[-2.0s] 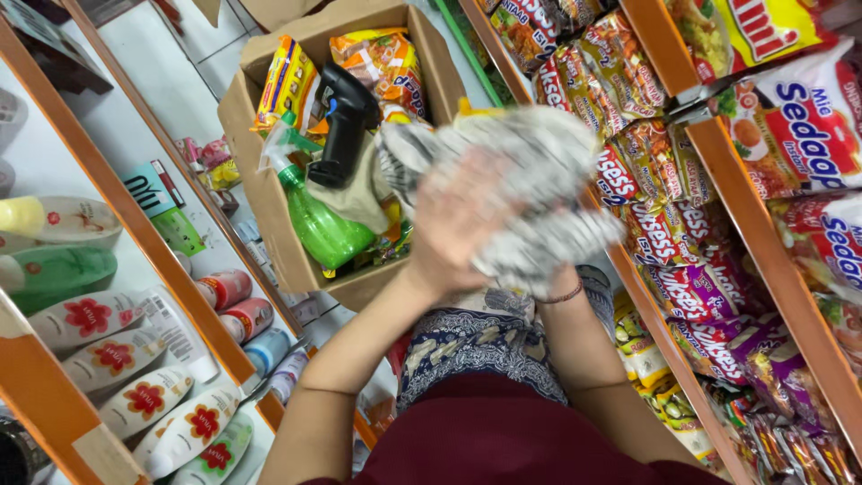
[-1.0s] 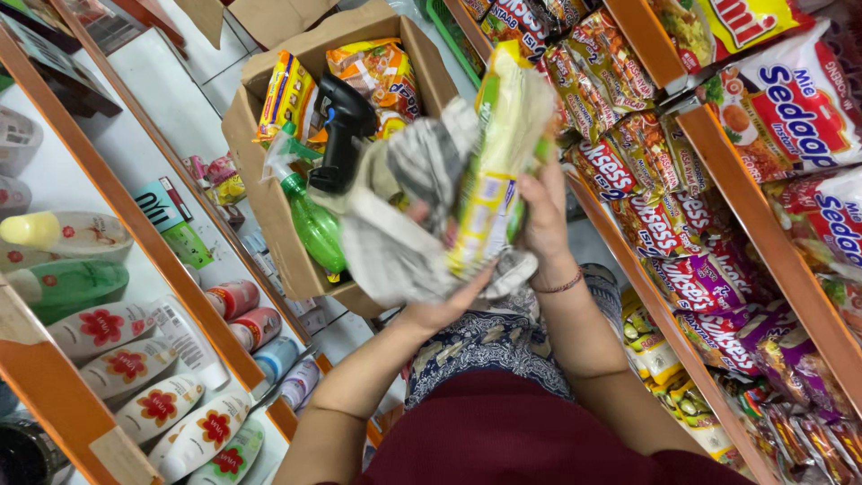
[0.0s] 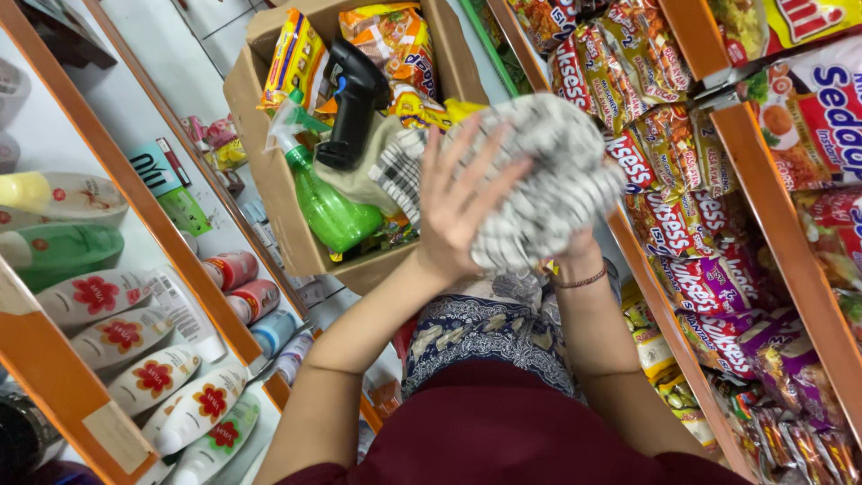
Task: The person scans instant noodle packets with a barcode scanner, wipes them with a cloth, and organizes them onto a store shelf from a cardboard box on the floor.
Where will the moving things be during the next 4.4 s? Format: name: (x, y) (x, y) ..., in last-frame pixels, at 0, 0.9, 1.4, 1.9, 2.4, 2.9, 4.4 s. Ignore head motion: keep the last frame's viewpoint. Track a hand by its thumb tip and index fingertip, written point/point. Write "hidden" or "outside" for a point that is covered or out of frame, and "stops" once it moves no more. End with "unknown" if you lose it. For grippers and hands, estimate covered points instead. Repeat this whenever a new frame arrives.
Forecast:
white checkered cloth: (525, 182) (419, 216) stops
yellow-green Kari Ayam noodle packet: (471, 119) (527, 155) (501, 159) (488, 143) (498, 129) (498, 106) (533, 80)
black barcode scanner: (353, 98) (353, 98) (353, 98) (353, 98) (344, 83) (347, 56) (501, 201)
left hand: (531, 226)/(518, 159) (444, 171)/(441, 140) (421, 157)/(422, 146) (402, 117)/(391, 115) (365, 109)/(335, 87) (375, 133)/(329, 70) (501, 244)/(490, 212)
right hand: (580, 180)/(530, 141) (506, 224)/(521, 142) (547, 177)/(653, 77) (547, 141)/(526, 115) (550, 131)/(536, 115) (549, 124)/(521, 109) (552, 122)/(561, 81)

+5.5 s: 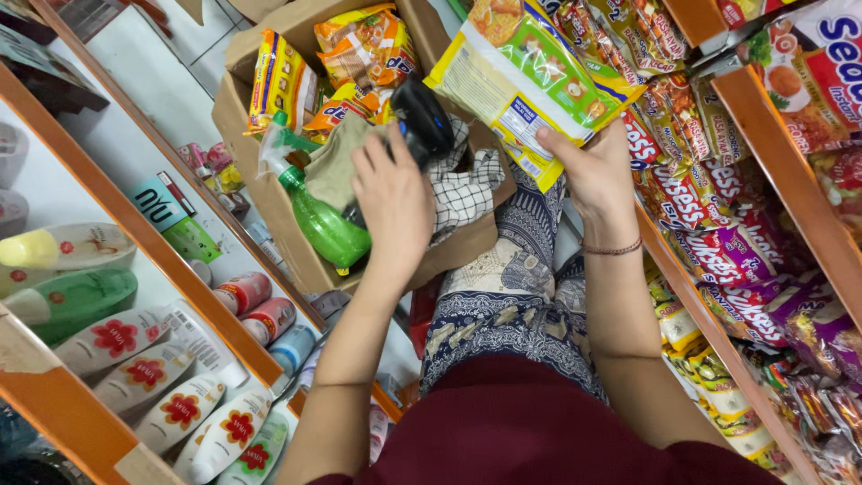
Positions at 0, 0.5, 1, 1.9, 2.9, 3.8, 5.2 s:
yellow-green Kari Ayam noodle packet: (532, 84) (527, 104) (530, 126) (850, 190) outside outside outside
black barcode scanner: (411, 135) (409, 126) (391, 92) stops
left hand: (417, 180)/(389, 123) (430, 138)/(419, 117) (538, 204)/(498, 111) (769, 159)/(796, 82) outside outside outside
right hand: (536, 131)/(552, 86) (528, 152)/(551, 108) (545, 217)/(544, 145) (825, 249)/outside outside outside outside

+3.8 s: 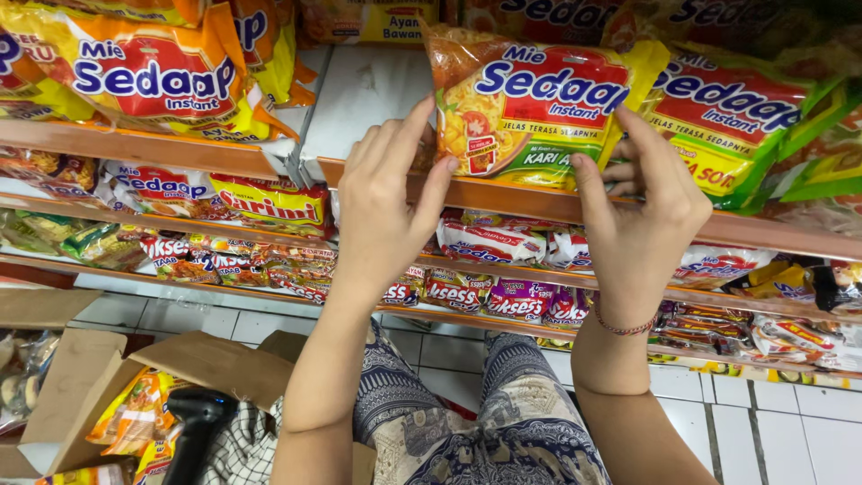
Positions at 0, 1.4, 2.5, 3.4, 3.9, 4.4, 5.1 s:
orange-yellow Ayam Bawang noodle packet: (88, 476) (88, 476) (88, 476) outside outside (149, 475) (247, 390)
left hand: (449, 159)/(428, 100) (451, 186)/(438, 136) outside outside outside outside outside/(136, 457)
right hand: (580, 154)/(619, 121) (606, 159)/(628, 127) (213, 438)/(181, 427) outside (114, 444)/(124, 446) outside/(141, 451) (258, 385)/(246, 360)

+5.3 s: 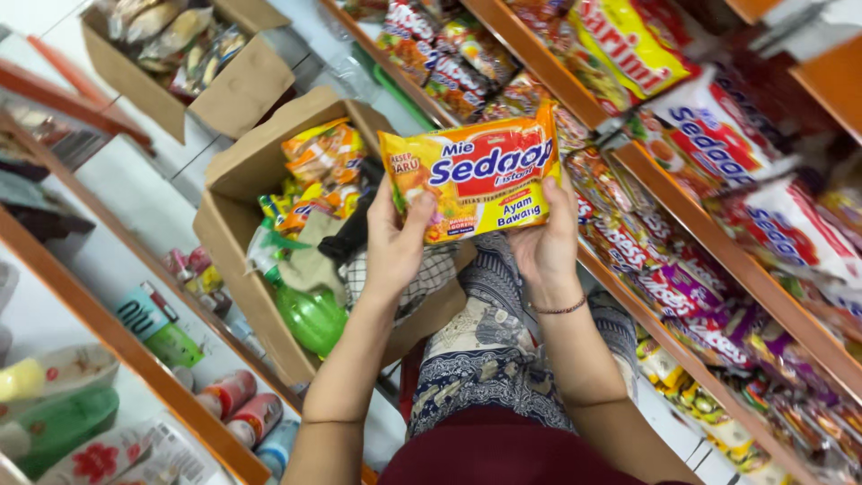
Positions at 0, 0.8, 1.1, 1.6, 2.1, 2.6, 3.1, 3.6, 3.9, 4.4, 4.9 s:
orange-yellow Ayam Bawang noodle packet: (471, 178) (750, 135) outside outside outside outside outside outside outside hidden hidden
left hand: (430, 196)/(423, 168) (681, 172)/(694, 92) (854, 37)/outside outside outside outside outside outside (753, 62)/(780, 34) (500, 154)/(500, 141) (393, 177)/(382, 169)
right hand: (548, 177)/(532, 152) (770, 203)/(832, 162) outside outside outside outside outside outside outside (625, 97)/(639, 76) (447, 155)/(447, 138)

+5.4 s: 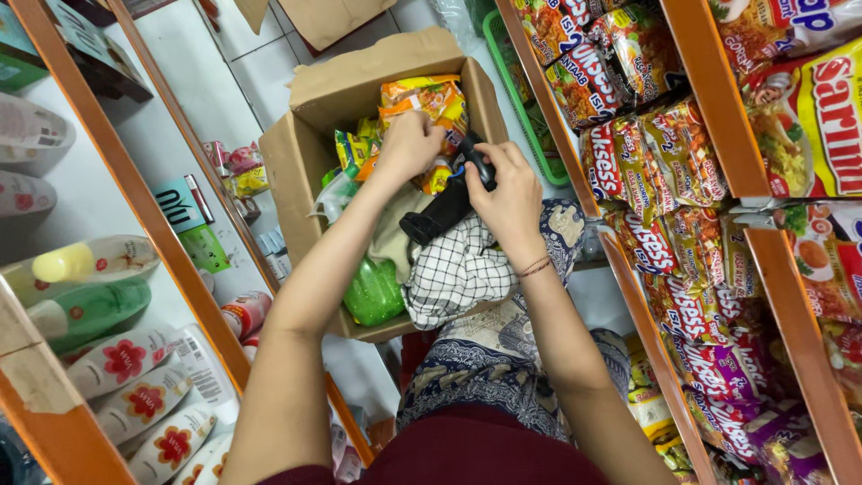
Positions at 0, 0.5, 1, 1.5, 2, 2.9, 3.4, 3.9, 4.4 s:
black barcode scanner: (451, 199) (447, 196) (405, 155) stops
orange-yellow Ayam Bawang noodle packet: (424, 110) (433, 114) (477, 178) (505, 193) (491, 231) (546, 328) (578, 275) (572, 297) (545, 285)
beige cloth: (393, 232) (393, 232) (393, 232) (379, 214) (331, 204) (502, 256) (451, 307) (471, 317) (483, 326)
left hand: (437, 130)/(427, 140) (397, 109)/(401, 122) (397, 182)/(397, 143) (394, 250)/(390, 214) (332, 225)/(338, 189) (510, 285)/(502, 214) (437, 322)/(421, 260) (482, 323)/(480, 270) (494, 344)/(489, 288)
right hand: (470, 165)/(477, 148) (464, 171)/(485, 134) (491, 171)/(502, 122) (548, 161)/(531, 136) (517, 191)/(523, 154) (581, 255)/(525, 219) (691, 253)/(675, 185) (641, 259)/(578, 210) (573, 252)/(542, 223)

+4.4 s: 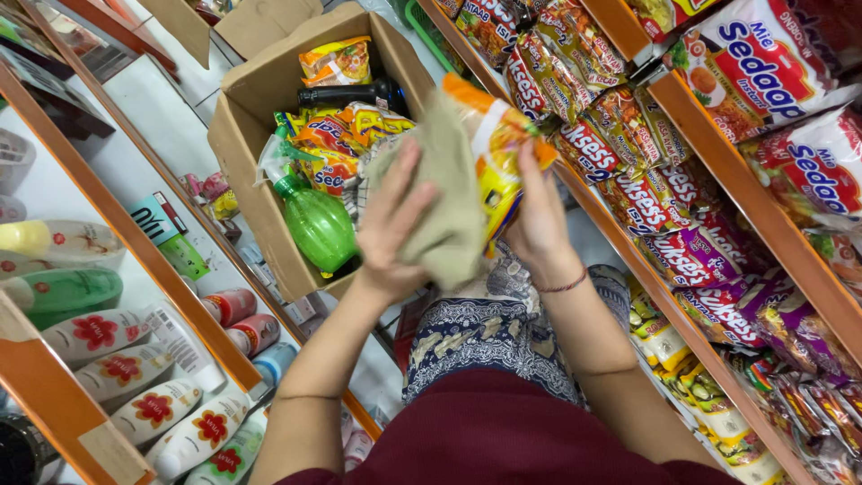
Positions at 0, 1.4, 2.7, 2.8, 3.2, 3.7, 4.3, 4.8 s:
white checkered cloth: (366, 182) (366, 182) (446, 151) (466, 162) (415, 182) (424, 182) (485, 194) (478, 193)
orange-yellow Ayam Bawang noodle packet: (496, 155) (527, 130) (520, 144) (527, 142) (563, 129) (528, 140) (497, 132) (528, 129)
beige cloth: (442, 195) (290, 162) stops
left hand: (472, 243)/(450, 183) (413, 191)/(365, 118) (499, 206)/(481, 131) (521, 243)/(522, 187) (442, 212)/(404, 168) (473, 232)/(439, 192) (515, 276)/(527, 202) (496, 237)/(514, 211)
right hand: (531, 149)/(498, 135) (605, 109)/(570, 66) (542, 152)/(489, 131) (555, 139)/(498, 121) (667, 108)/(627, 60) (548, 151)/(540, 109) (551, 162)/(514, 146) (572, 136)/(528, 112)

